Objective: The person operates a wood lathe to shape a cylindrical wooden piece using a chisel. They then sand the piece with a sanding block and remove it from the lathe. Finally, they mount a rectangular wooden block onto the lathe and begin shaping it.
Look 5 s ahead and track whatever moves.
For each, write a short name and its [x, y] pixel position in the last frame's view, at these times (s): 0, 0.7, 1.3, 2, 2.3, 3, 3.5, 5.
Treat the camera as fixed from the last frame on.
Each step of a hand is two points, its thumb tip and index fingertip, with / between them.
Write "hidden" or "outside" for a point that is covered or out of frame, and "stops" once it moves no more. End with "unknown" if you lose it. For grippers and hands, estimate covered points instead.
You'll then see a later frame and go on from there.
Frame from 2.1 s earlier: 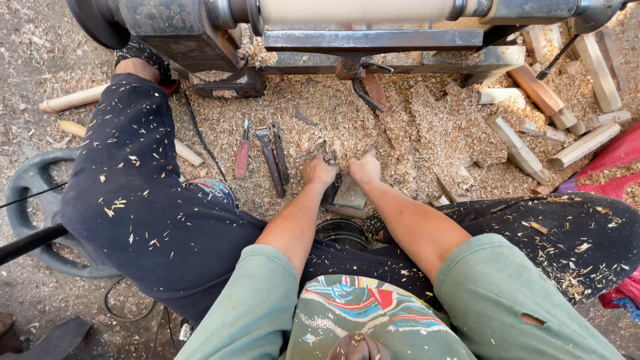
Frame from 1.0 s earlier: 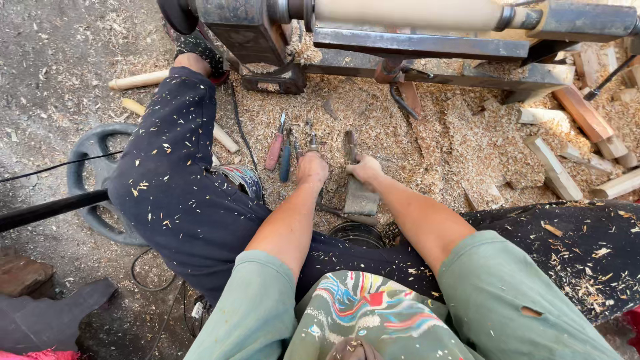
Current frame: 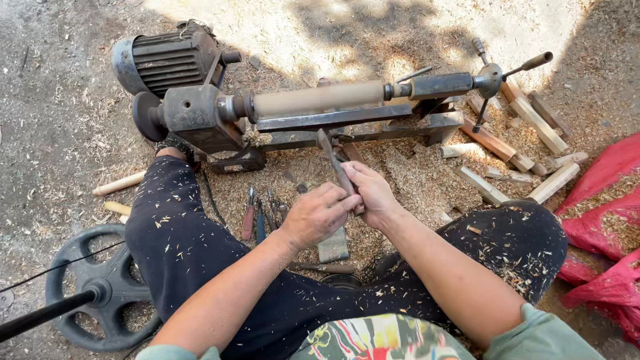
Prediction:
flat chisel with reddish handle: [340, 172] [374, 144] [362, 141] [339, 142] [357, 144] [377, 140] [369, 140] [372, 138]
left hand: [346, 214]/[358, 200] [370, 124]/[385, 138] [355, 118]/[371, 131] [331, 122]/[350, 134] [350, 122]/[368, 135] [370, 122]/[388, 133] [361, 121]/[379, 132] [363, 120]/[380, 127]
right hand: [351, 163]/[336, 171] [380, 127]/[373, 138] [366, 121]/[352, 134] [340, 125]/[330, 139] [359, 123]/[348, 135] [380, 125]/[368, 135] [372, 124]/[362, 134] [374, 121]/[362, 130]

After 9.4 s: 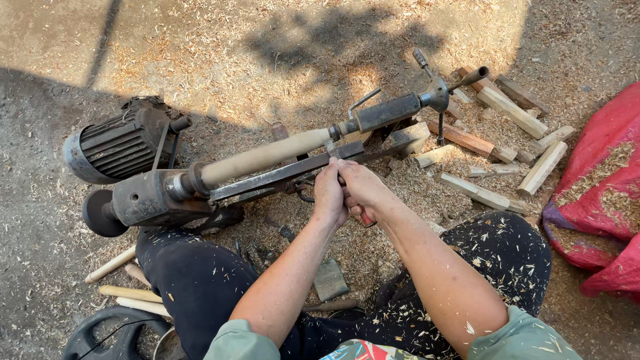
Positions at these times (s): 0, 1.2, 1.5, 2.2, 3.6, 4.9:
right hand: [340, 160]/[331, 174] [343, 159]/[341, 177] [341, 159]/[337, 178] [337, 163]/[332, 176] [335, 171]/[326, 179] [332, 171]/[323, 177]

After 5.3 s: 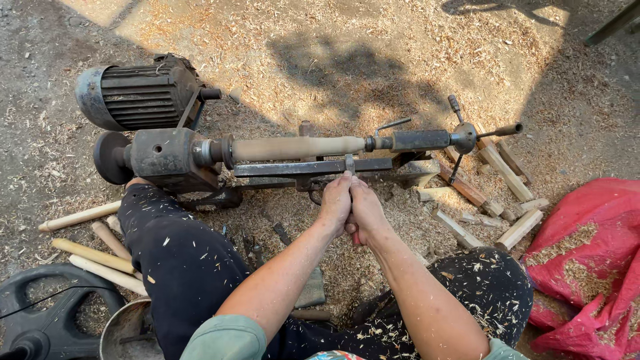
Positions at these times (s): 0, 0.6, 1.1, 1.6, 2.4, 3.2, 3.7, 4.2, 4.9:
flat chisel with reddish handle: [352, 198] [350, 194] [333, 197] [305, 202] [264, 213] [257, 213] [278, 206] [301, 202] [322, 201]
left hand: [346, 171]/[362, 183] [344, 169]/[356, 182] [325, 172]/[341, 183] [297, 176]/[316, 186] [258, 185]/[274, 196] [254, 182]/[270, 194] [272, 177]/[287, 189] [296, 177]/[313, 189] [318, 173]/[327, 194]
right hand: [355, 178]/[343, 183] [353, 179]/[340, 183] [333, 183]/[324, 188] [304, 182]/[293, 190] [264, 194]/[254, 199] [256, 191]/[243, 199] [276, 187]/[265, 192] [303, 184]/[290, 188] [324, 180]/[315, 198]

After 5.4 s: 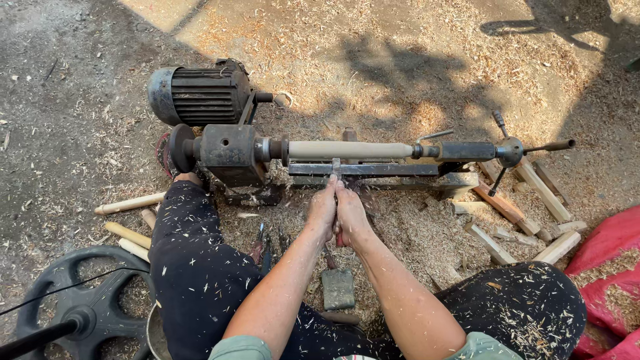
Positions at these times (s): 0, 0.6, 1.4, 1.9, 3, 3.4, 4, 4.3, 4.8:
flat chisel with reddish handle: [336, 200] [306, 198] [291, 200] [306, 198] [346, 200] [357, 199] [382, 201] [369, 201] [355, 201]
left hand: [332, 177]/[344, 197] [305, 175]/[312, 194] [290, 174]/[302, 188] [305, 175]/[316, 192] [347, 179]/[354, 196] [356, 175]/[363, 197] [377, 175]/[387, 195] [364, 176]/[375, 192] [352, 175]/[359, 202]
right hand: [340, 184]/[328, 199] [309, 182]/[294, 194] [297, 179]/[284, 192] [308, 178]/[297, 196] [351, 183]/[340, 196] [363, 183]/[351, 198] [386, 182]/[377, 196] [372, 183]/[361, 194] [356, 184]/[346, 193]

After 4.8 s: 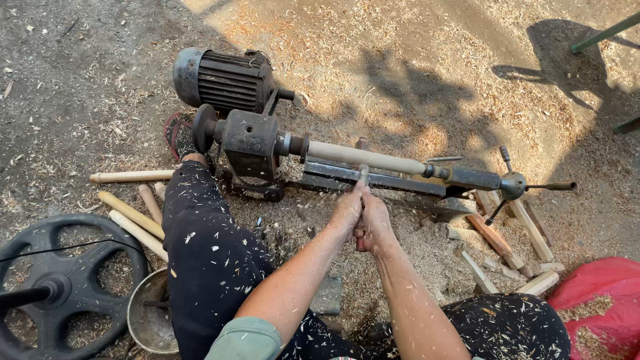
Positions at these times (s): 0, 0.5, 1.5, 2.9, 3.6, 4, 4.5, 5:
flat chisel with reddish handle: [361, 206] [341, 206] [311, 203] [329, 202] [350, 205] [359, 207] [375, 210] [392, 216]
left hand: [362, 181]/[364, 207] [343, 185]/[352, 196] [310, 176]/[318, 197] [331, 179]/[339, 196] [353, 188]/[357, 201] [358, 185]/[367, 202] [376, 185]/[386, 198] [389, 191]/[395, 212]
right hand: [365, 189]/[354, 197] [345, 187]/[334, 198] [314, 183]/[302, 199] [337, 184]/[325, 196] [356, 190]/[344, 194] [369, 189]/[354, 203] [385, 192]/[371, 203] [398, 199]/[391, 211]

